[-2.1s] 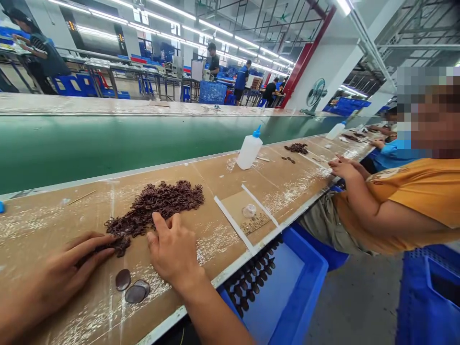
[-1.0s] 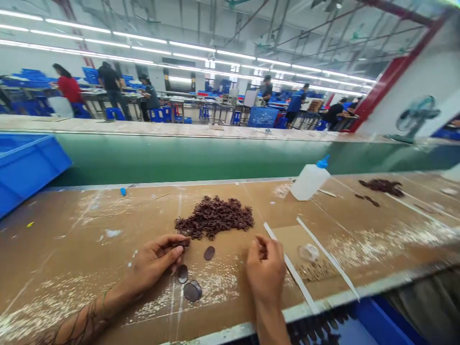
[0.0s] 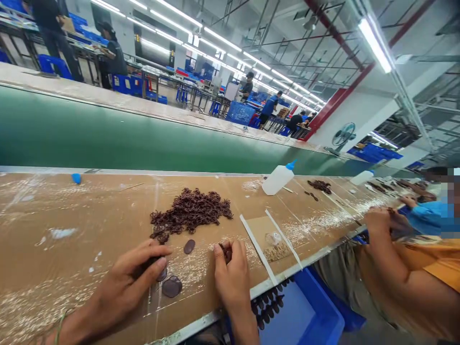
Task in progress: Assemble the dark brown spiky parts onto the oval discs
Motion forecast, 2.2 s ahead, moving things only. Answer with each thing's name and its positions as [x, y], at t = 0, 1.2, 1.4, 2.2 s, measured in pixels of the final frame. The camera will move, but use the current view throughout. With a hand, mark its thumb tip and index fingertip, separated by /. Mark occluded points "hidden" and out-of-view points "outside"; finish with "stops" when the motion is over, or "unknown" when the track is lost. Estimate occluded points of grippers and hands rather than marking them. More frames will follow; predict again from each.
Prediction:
dark brown oval disc: [162, 274] [151, 288] [151, 288] [153, 292]
dark brown spiky part: [226, 252] [296, 248] [292, 245] [280, 234]
left hand: [163, 261]/[170, 253] [175, 287]/[172, 296] [174, 289]/[173, 298] [175, 291]/[173, 298]
right hand: [217, 242]/[218, 248] [297, 241]/[300, 244] unknown

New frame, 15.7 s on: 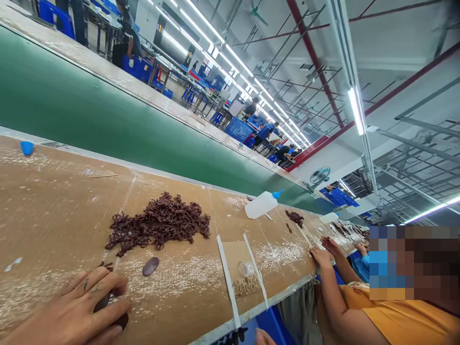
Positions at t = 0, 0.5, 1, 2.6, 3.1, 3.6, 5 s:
dark brown oval disc: [150, 265] [151, 266] [152, 269] [139, 277] stops

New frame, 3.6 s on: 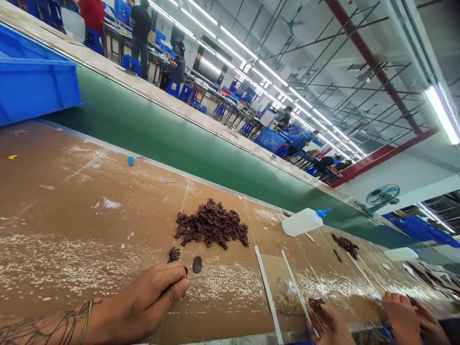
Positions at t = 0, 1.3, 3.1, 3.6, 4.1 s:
dark brown spiky part: hidden [298, 286] hidden hidden [303, 298]
left hand: [186, 280]/[172, 300] [188, 285]/[174, 301] [175, 274]/[191, 287] stops

